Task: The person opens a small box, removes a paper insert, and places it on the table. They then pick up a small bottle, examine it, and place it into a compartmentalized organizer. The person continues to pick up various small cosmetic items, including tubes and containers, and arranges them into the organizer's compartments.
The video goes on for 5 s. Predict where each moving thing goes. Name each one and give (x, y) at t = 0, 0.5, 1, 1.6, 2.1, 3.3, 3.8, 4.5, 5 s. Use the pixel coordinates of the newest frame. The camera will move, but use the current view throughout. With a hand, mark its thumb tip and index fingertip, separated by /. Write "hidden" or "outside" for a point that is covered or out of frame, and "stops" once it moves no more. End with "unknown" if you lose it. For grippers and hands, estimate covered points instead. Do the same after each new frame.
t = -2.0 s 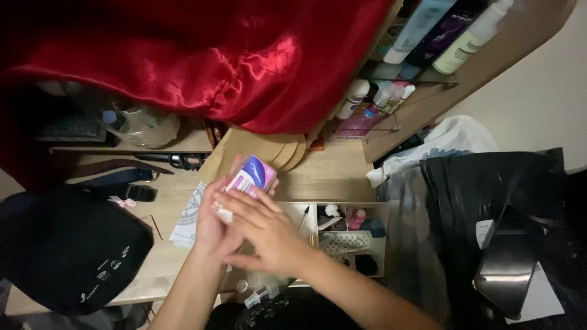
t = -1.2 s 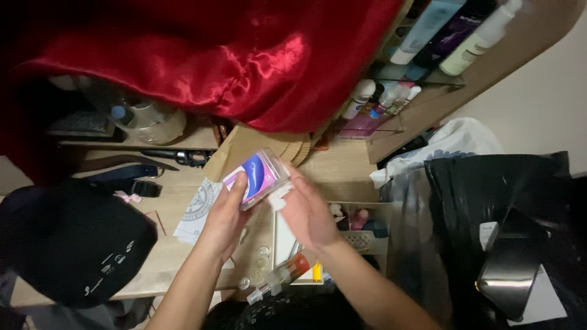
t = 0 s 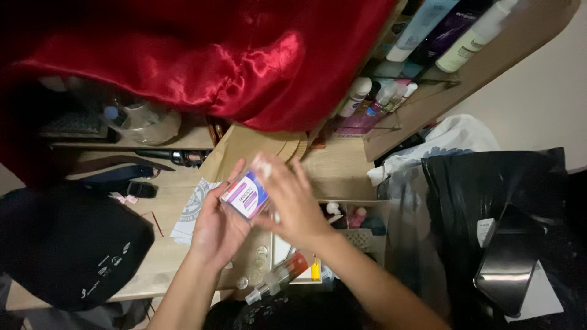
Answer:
small clear plastic box with pink and blue label: (247, 194) (250, 192) (298, 201) (375, 165) (331, 144) (312, 141) stops
white printed paper: (192, 211) (192, 211) (192, 211) (192, 211) (192, 211) (216, 214) (211, 207) (254, 181) (260, 209)
crumpled white tissue scrap: (262, 168) (286, 164) (282, 175) (277, 187) (277, 187) (277, 187) hidden hidden hidden
left hand: (224, 183)/(247, 159) (221, 180)/(246, 162) (292, 214)/(286, 186) (276, 183)/(279, 168) (243, 199)/(246, 186) (193, 211)/(191, 214) (187, 216)/(180, 202) (204, 186)/(200, 173) (231, 188)/(242, 182)
right hand: (248, 219)/(252, 164) (285, 181)/(292, 156) (305, 199)/(302, 181) (388, 174)/(385, 166) (335, 144)/(339, 148) (277, 194)/(285, 196) (239, 200)/(226, 184) (281, 183)/(281, 175) (278, 210)/(275, 202)

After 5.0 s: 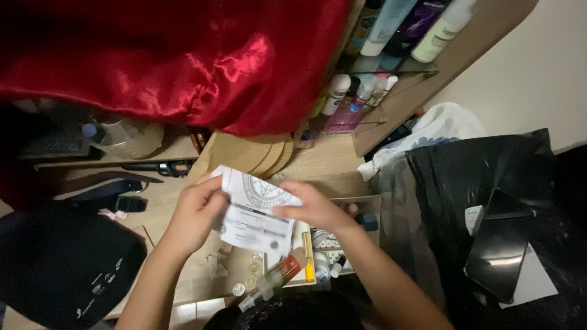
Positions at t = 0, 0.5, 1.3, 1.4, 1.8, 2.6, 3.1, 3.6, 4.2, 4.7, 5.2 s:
white printed paper: (258, 211) (284, 216) (252, 185) (249, 188) (248, 209) (256, 202) (264, 200) (270, 206) (268, 203) stops
left hand: (226, 192)/(237, 185) (247, 205)/(241, 211) (220, 186)/(227, 179) (232, 196)/(238, 185) (215, 197)/(234, 188) (252, 196)/(245, 165) (251, 191)/(250, 173) (262, 188)/(259, 187) (245, 175)/(256, 183) (237, 163)/(251, 176) (240, 169)/(254, 175)
right hand: (275, 211)/(272, 202) (290, 203)/(291, 214) (277, 178)/(263, 171) (270, 176)/(257, 172) (277, 185)/(263, 183) (272, 202)/(268, 176) (283, 194)/(293, 155) (277, 193)/(280, 194) (293, 183)/(277, 180) (302, 185)/(290, 168) (305, 184)/(295, 180)

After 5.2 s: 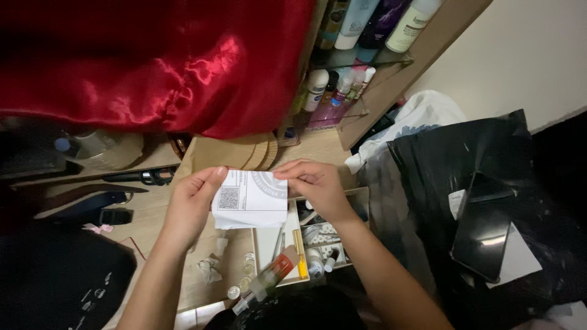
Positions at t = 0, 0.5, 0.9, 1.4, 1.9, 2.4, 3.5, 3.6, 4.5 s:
white printed paper: (250, 198) (256, 220) (266, 216) (273, 207) (279, 216) (265, 183) (262, 189) (262, 191) (265, 203)
left hand: (221, 171)/(237, 176) (255, 198)/(254, 195) (263, 193)/(265, 191) (260, 190)/(256, 187) (243, 198)/(238, 174) (248, 186)/(252, 179) (244, 185)/(243, 174) (246, 184)/(245, 174) (254, 186)/(257, 178)
right hand: (289, 180)/(279, 177) (279, 196)/(271, 196) (281, 183)/(273, 186) (288, 174)/(288, 174) (293, 185)/(294, 182) (268, 187)/(263, 174) (274, 192)/(279, 164) (274, 194)/(277, 165) (280, 201)/(270, 195)

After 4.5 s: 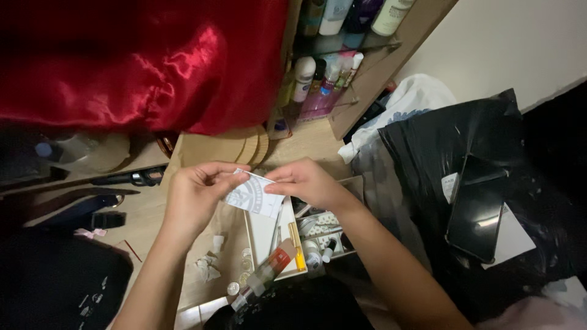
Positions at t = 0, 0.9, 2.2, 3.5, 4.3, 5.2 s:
white printed paper: (255, 194) (290, 171) (284, 126) (279, 119) stops
white wiping tissue: (347, 152) (347, 152) (347, 152) (323, 140) (298, 125) (277, 154)
left hand: (242, 178)/(244, 170) (261, 172)/(256, 153) (231, 195)/(228, 182) (232, 191)/(234, 181) (223, 194)/(227, 187) (221, 199)/(226, 190)
right hand: (269, 191)/(259, 186) (308, 175)/(317, 169) (280, 128)/(288, 120) (306, 163)/(318, 159) (307, 142)/(290, 124) (254, 194)/(253, 164)

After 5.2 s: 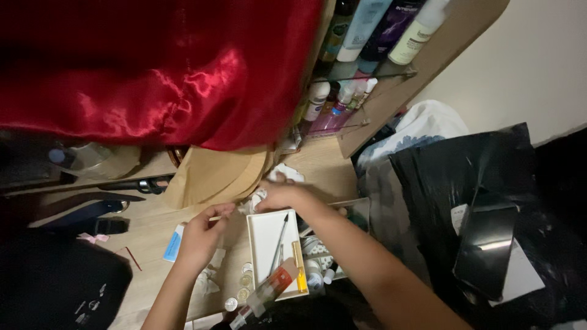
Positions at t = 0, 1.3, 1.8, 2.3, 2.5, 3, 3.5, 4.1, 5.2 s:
white wiping tissue: (285, 174) (287, 170) (307, 154) (297, 164) (279, 182) (298, 177) (328, 181) hidden (263, 181)
left hand: (227, 216)/(232, 207) (224, 217)/(229, 207) (227, 218)/(229, 208) (227, 227)/(232, 215) (226, 223)/(230, 215) (224, 225)/(230, 213) (237, 198)/(241, 191) (229, 206)/(234, 197) (257, 238)/(249, 237)
right hand: (259, 211)/(259, 181) (291, 178)/(288, 175) (313, 162)/(302, 146) (291, 167)/(289, 166) (273, 188)/(270, 181) (275, 186)/(271, 178) (328, 175)/(327, 170) (322, 188)/(321, 181) (269, 182)/(268, 173)

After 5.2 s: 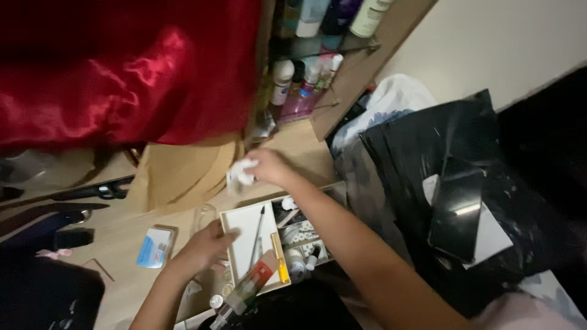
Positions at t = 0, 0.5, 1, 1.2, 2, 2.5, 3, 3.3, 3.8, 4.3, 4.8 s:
white wiping tissue: (241, 172) (334, 190) (326, 216) (329, 198) (341, 198) (336, 206) (343, 210) (348, 213) stops
white compartment organizer tray: (281, 239) (286, 228) (291, 199) (294, 174) (295, 170) stops
clear spray bottle with red label: (247, 289) (247, 289) (247, 289) (247, 289) (247, 289) (266, 206) (273, 184) (283, 174) (287, 191) (288, 199) (275, 205)
left hand: (239, 230)/(232, 230) (233, 212)/(229, 225) (237, 181)/(238, 191) (239, 166)/(240, 177) (241, 167)/(236, 171) (262, 219)/(241, 210) (257, 184)/(257, 166) (255, 163)/(257, 149) (276, 164)/(289, 164) (273, 164)/(290, 165) (263, 155)/(275, 149)
right hand: (248, 172)/(246, 163) (346, 180)/(341, 175) (320, 231)/(328, 207) (326, 210)/(333, 198) (336, 196)/(340, 194) (332, 213)/(341, 192) (265, 197)/(265, 165) (271, 171)/(267, 159) (262, 198)/(269, 196) (270, 199)/(268, 196) (285, 195)/(256, 177)

